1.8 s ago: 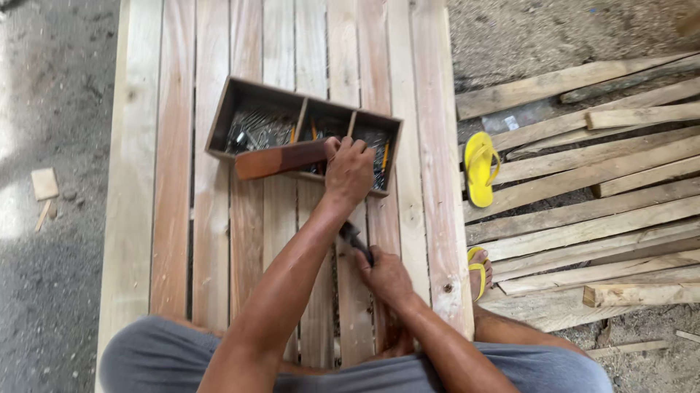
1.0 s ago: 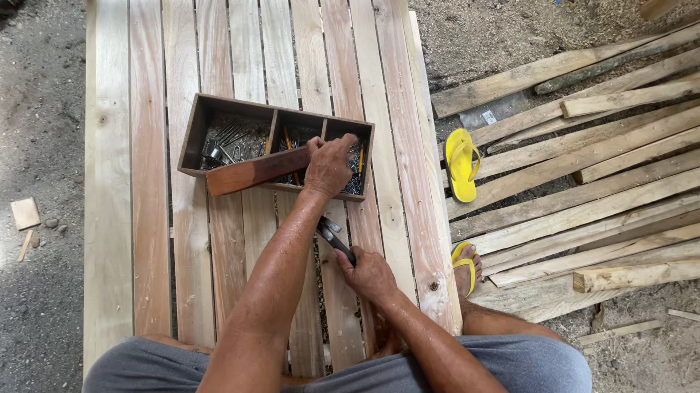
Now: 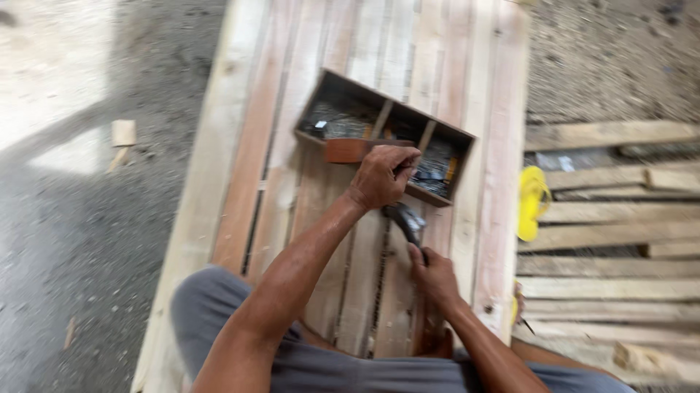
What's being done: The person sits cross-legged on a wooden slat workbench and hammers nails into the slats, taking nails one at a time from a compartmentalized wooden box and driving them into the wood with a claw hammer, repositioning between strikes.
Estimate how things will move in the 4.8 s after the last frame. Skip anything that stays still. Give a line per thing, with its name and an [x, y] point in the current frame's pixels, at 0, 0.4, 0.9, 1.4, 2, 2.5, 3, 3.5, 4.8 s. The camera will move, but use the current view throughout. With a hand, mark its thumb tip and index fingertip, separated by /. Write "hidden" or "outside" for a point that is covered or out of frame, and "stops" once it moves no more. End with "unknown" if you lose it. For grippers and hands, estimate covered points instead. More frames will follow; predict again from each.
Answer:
claw hammer with black handle: [412, 234] [309, 189] [254, 185] [246, 187] [258, 190] [411, 221] [428, 237] [429, 231] [379, 223]
small steel nail: [411, 165] [202, 154] [186, 172] [188, 171] hidden hidden hidden hidden hidden
small steel nail: hidden hidden hidden hidden hidden hidden hidden [409, 174] [343, 202]
left hand: [411, 168]/[416, 156] [234, 156]/[233, 151] [226, 177]/[225, 176] [233, 178]/[231, 174] [227, 177]/[230, 177] [410, 172]/[408, 171] [429, 161]/[432, 167] [406, 171]/[408, 168] [343, 201]/[343, 197]
right hand: [410, 245]/[415, 260] [309, 202]/[327, 222] [254, 196]/[279, 219] [245, 199]/[270, 216] [254, 198]/[278, 214] [412, 229]/[427, 255] [428, 245]/[440, 267] [430, 242]/[439, 266] [374, 234]/[383, 247]

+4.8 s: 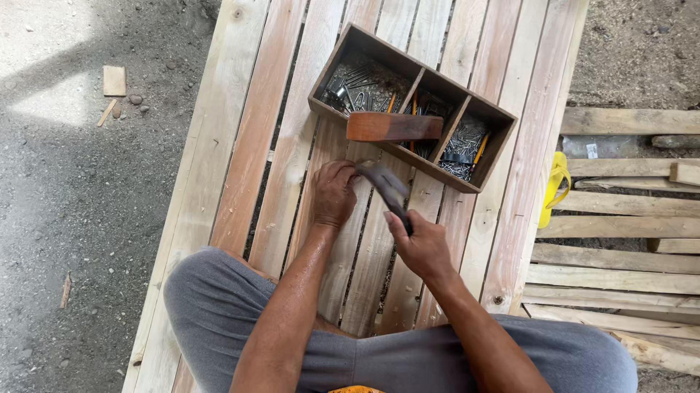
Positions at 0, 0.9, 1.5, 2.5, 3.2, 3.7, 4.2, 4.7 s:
claw hammer with black handle: [395, 204] [399, 211] [418, 232] [406, 217] [412, 231] [407, 215] [407, 205] [365, 185]
wooden three-compartment nail box: [413, 109] [412, 109] [424, 99] stops
small steel nail: hidden hidden hidden hidden hidden [465, 126] [338, 144] [330, 163]
left hand: [356, 176]/[357, 171] [367, 136]/[356, 135] [466, 140]/[459, 149] [442, 109]/[437, 108] [461, 142]/[458, 144] [463, 122]/[471, 99] [336, 147]/[337, 134] [326, 163]/[327, 158]
right hand: [389, 216]/[396, 229] [399, 225]/[412, 246] [412, 232]/[422, 251] [405, 230]/[416, 252] [405, 235]/[417, 254] [405, 228]/[416, 247] [403, 222]/[413, 246] [358, 198]/[372, 223]

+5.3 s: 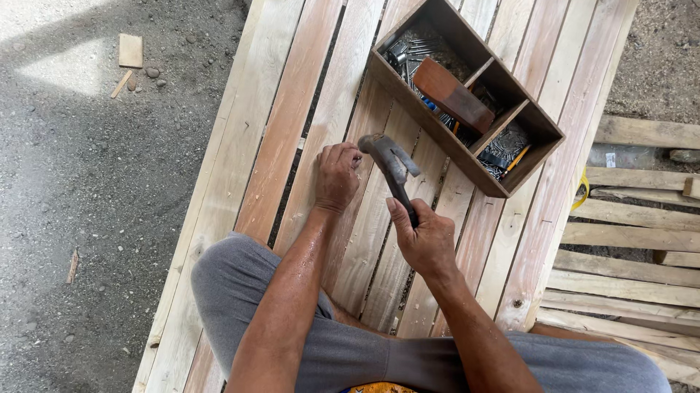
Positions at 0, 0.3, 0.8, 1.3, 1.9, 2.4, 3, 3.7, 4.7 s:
claw hammer with black handle: [398, 190] [393, 195] [393, 194] [442, 219] [459, 228] [448, 222] [443, 217] [371, 183] [353, 176]
small steel nail: hidden hidden hidden hidden hidden hidden [401, 129] [324, 144] [322, 147]
left hand: [356, 159]/[357, 155] [356, 160]/[356, 154] [353, 157]/[357, 153] [402, 158]/[407, 146] [493, 142]/[489, 145] [508, 138]/[498, 135] [404, 113]/[399, 125] [325, 146]/[324, 142] [324, 145]/[324, 142]
right hand: [390, 204]/[397, 221] [384, 208]/[393, 223] [387, 208]/[389, 223] [440, 232]/[443, 253] [453, 233]/[451, 258] [445, 234]/[446, 253] [435, 230]/[439, 250] [363, 198]/[373, 222] [347, 189]/[361, 205]

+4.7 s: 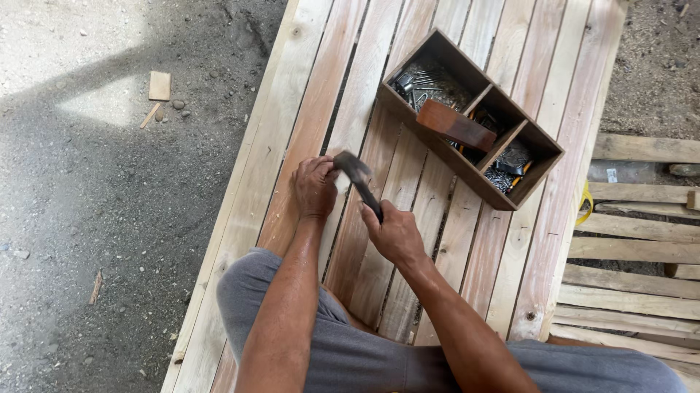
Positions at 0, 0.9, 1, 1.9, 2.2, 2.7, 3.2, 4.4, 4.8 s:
claw hammer with black handle: [366, 195] [486, 256] [468, 257] [460, 249] [458, 250] [477, 245] [475, 241] [403, 215] [352, 182]
small steel nail: hidden hidden hidden hidden hidden hidden hidden [285, 154] [299, 156]
left hand: [338, 168]/[337, 165] [478, 172]/[473, 174] [477, 171]/[473, 174] [489, 179]/[493, 178] [491, 151]/[496, 142] [479, 168]/[470, 179] [492, 170]/[495, 176] [282, 151]/[283, 145] [298, 156]/[300, 154]
right hand: [361, 207]/[374, 222] [490, 276]/[494, 293] [469, 276]/[472, 290] [460, 268]/[465, 284] [461, 271]/[464, 288] [476, 261]/[481, 278] [475, 259]/[479, 276] [399, 231]/[413, 258] [347, 196]/[364, 217]

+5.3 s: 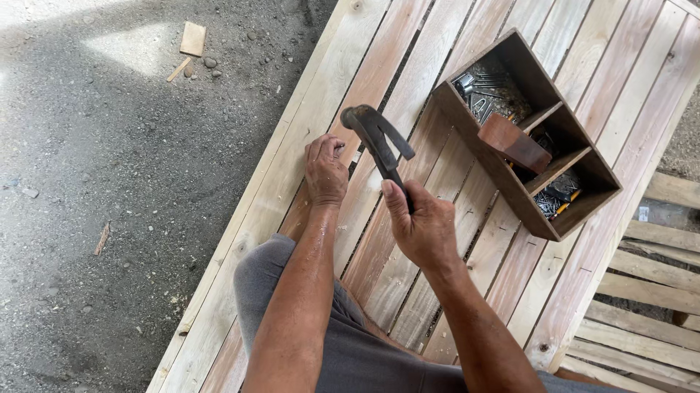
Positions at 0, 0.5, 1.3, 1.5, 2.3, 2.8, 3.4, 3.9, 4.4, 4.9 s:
claw hammer with black handle: [388, 170] [395, 172] [528, 273] [536, 274] [627, 329] [633, 335] [609, 321] [591, 303] [579, 301] [603, 318]
reddish-brown wooden block: [514, 143] [514, 143] [514, 143] [482, 130] [581, 250] [589, 281] [584, 294] [561, 295] [556, 294] [554, 298]
small steel nail: [340, 147] [339, 147] hidden hidden [362, 159] stops
left hand: [338, 148]/[340, 144] [336, 153]/[340, 146] [491, 162]/[506, 122] [523, 180]/[531, 127] [581, 241]/[591, 228] [591, 274]/[597, 272] [583, 285]/[591, 283] [563, 291]/[573, 285] [562, 288]/[570, 282] [555, 295]/[564, 288]
right hand: [387, 191]/[389, 208] [391, 191]/[392, 202] [532, 288]/[526, 309] [541, 289]/[527, 305] [624, 339]/[587, 355] [633, 350]/[597, 359] [616, 339]/[582, 345] [593, 317]/[572, 324] [584, 312]/[567, 319] [597, 328]/[574, 324]

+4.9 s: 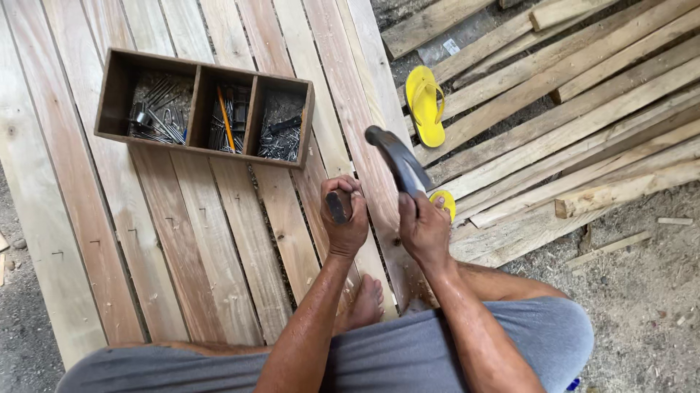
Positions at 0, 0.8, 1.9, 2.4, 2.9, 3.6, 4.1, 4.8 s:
claw hammer with black handle: [408, 180] [414, 197] [367, 179] [363, 173] [200, 247] [81, 279] [127, 288] [92, 239]
reddish-brown wooden block: [339, 206] [344, 228] [342, 226] [255, 233] outside [67, 277] [88, 285] [60, 301]
left hand: [358, 196]/[350, 188] [360, 208]/[352, 204] [358, 210]/[348, 202] [267, 218]/[254, 213] [41, 294]/[12, 290] [79, 277]/[67, 268] [101, 279]/[85, 268] [77, 283]/[61, 278]
right hand: [401, 194]/[402, 201] [398, 213]/[396, 208] [371, 189]/[387, 199] [367, 185]/[383, 200] [206, 261]/[245, 276] [82, 308]/[128, 311] [131, 306]/[161, 303] [99, 249]/[137, 248]

